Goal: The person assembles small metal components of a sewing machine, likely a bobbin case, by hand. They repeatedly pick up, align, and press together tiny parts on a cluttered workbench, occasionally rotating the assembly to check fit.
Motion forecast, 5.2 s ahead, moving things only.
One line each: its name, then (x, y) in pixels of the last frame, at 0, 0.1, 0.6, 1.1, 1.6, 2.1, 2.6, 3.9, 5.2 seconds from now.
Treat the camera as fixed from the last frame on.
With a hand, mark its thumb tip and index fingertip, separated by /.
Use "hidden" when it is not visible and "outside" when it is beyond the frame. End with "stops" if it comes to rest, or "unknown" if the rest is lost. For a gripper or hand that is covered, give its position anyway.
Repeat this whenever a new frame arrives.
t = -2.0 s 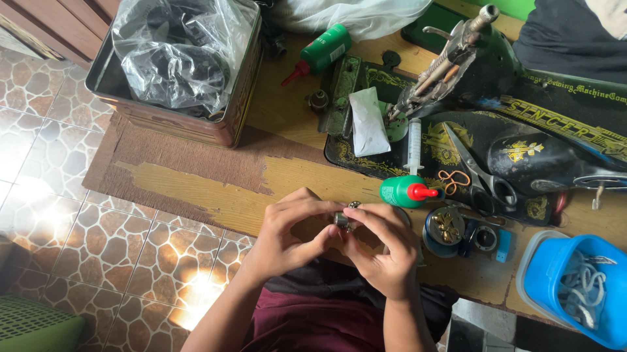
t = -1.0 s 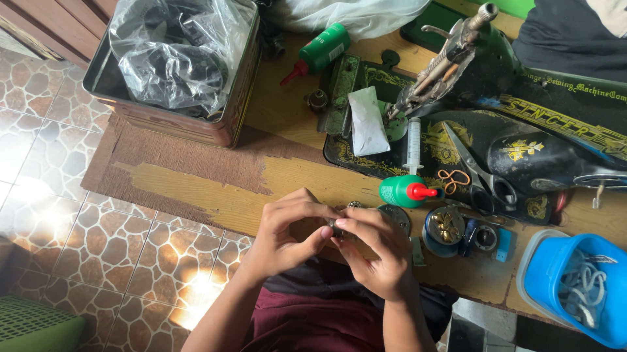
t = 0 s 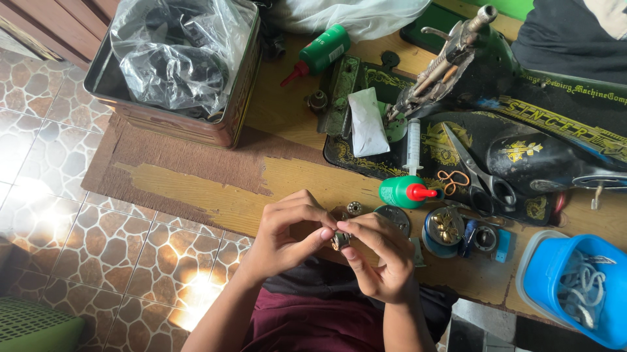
silver metal bobbin case with bobbin: (341, 240) (342, 239) (345, 235) (344, 233) (344, 226) stops
left hand: (332, 231)/(331, 226) (331, 231)/(330, 224) (338, 248)/(337, 220) (337, 244)/(336, 218) (337, 238)/(336, 214) (337, 239)/(336, 213) (333, 229)/(343, 207) (341, 234)/(346, 210) (342, 237)/(345, 215)
right hand: (345, 244)/(346, 224) (347, 244)/(348, 221) (348, 241)/(353, 219) (349, 239)/(350, 218) (348, 235)/(384, 212) (347, 231)/(361, 209) (345, 228)/(353, 209) (345, 227)/(354, 221) (355, 224)/(361, 222)

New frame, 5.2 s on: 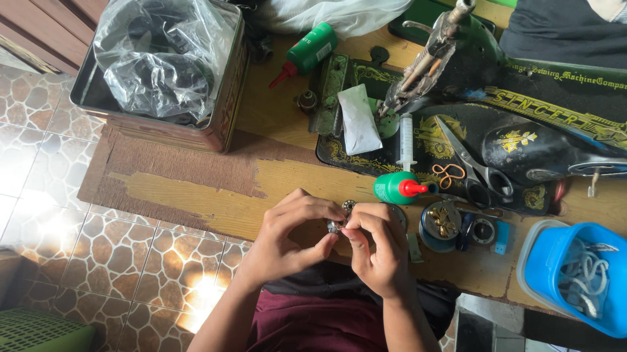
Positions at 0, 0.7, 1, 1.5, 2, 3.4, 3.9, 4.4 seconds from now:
right hand: (346, 224)/(352, 222) (348, 221)/(354, 218) (350, 221)/(355, 220) (339, 227)/(347, 225) (346, 223)/(353, 218) (343, 227)/(349, 223) (339, 232)/(348, 207) (339, 230)/(346, 212)

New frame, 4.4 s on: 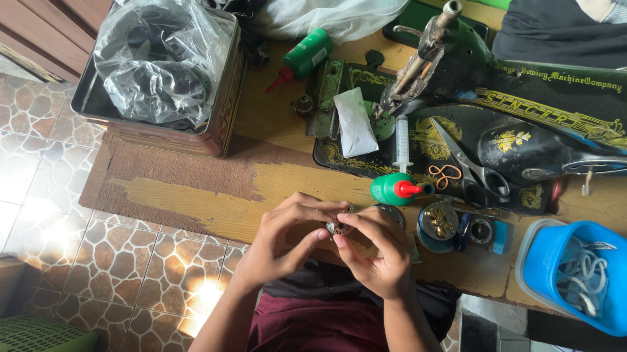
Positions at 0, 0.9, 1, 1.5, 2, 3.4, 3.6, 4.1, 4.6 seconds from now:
left hand: (326, 235)/(330, 220) (323, 230)/(327, 216) (322, 229)/(324, 216) (325, 231)/(331, 209) (325, 235)/(331, 213) (322, 223)/(318, 217) (319, 221)/(317, 216) (319, 226)/(318, 222) (323, 230)/(320, 223)
right hand: (337, 232)/(344, 214) (336, 233)/(340, 211) (332, 233)/(338, 211) (336, 230)/(345, 210) (333, 231)/(341, 215) (326, 231)/(341, 219) (322, 236)/(337, 222) (319, 244)/(336, 227) (323, 242)/(345, 226)

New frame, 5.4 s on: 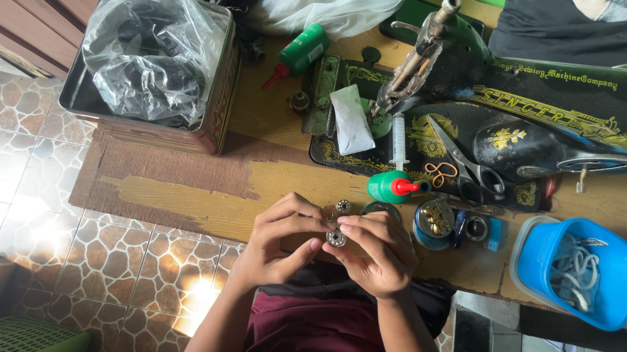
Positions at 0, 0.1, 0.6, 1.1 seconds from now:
left hand: (320, 243)/(327, 228) (322, 245)/(328, 227) (330, 255)/(330, 226) (329, 250)/(330, 217)

